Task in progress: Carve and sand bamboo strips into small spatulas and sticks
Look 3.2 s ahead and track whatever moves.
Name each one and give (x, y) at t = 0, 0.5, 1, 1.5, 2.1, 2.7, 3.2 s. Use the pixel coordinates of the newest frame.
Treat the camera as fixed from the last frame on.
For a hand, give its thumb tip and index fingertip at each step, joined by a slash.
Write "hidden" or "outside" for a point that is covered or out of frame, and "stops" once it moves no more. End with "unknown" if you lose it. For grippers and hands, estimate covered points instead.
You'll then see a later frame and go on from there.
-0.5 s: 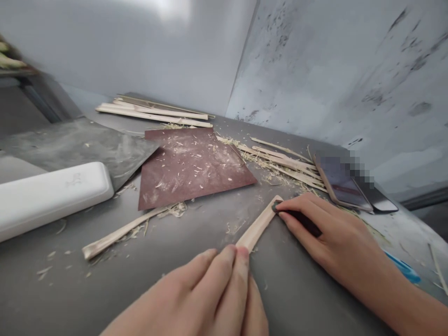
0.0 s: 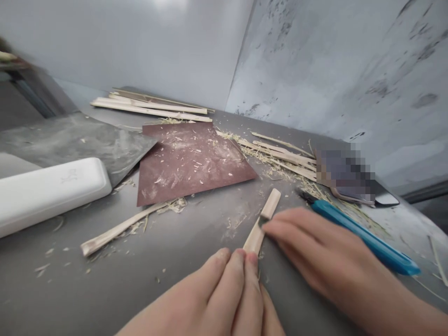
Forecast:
carved bamboo spatula strip: (256, 230) (258, 233) (261, 239) (262, 237) (258, 243) stops
small folded sandpaper piece, red-brown and green: (266, 224) (302, 210) (295, 225) (267, 239) (264, 237) (257, 251) (277, 215)
right hand: (280, 241)/(262, 240) (298, 212)/(288, 212) (284, 230)/(276, 229) (283, 256)/(265, 264) (278, 258)/(260, 264) (278, 256)/(258, 259) (279, 247)/(261, 248)

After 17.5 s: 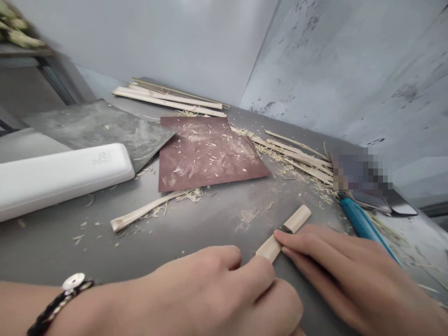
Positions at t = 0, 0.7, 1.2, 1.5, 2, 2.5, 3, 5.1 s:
small folded sandpaper piece, red-brown and green: (286, 231) (289, 223) (285, 227) (282, 235) (280, 235) (283, 229) (307, 221) (276, 235)
right hand: (298, 241)/(280, 234) (298, 235)/(284, 231) (298, 238)/(281, 233) (300, 245)/(281, 240) (301, 247)/(280, 243) (298, 243)/(277, 235) (297, 233)/(290, 235) (291, 250)/(284, 259)

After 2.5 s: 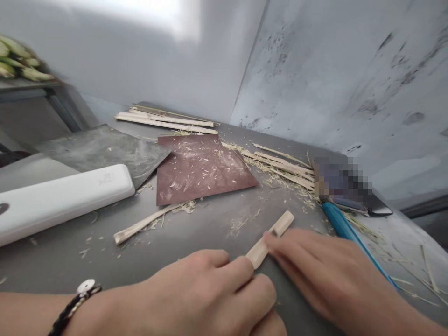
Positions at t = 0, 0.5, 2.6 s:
small folded sandpaper piece, red-brown and green: (274, 234) (295, 225) (267, 240)
left hand: (254, 335)/outside (252, 327)/(254, 326) (257, 313)/(249, 329)
right hand: (284, 245)/(267, 239) (284, 236)/(279, 239) (277, 251)/(274, 262)

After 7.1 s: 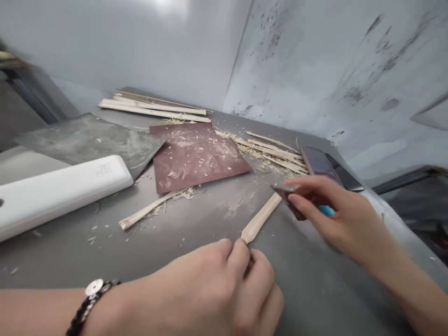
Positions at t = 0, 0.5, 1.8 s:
small folded sandpaper piece, red-brown and green: (289, 198) (269, 214) (277, 226)
left hand: (254, 299)/(244, 297) (252, 298)/(243, 298) (254, 278)/(248, 281)
right hand: (290, 199)/(282, 189) (285, 209)/(267, 202) (271, 230)/(261, 205)

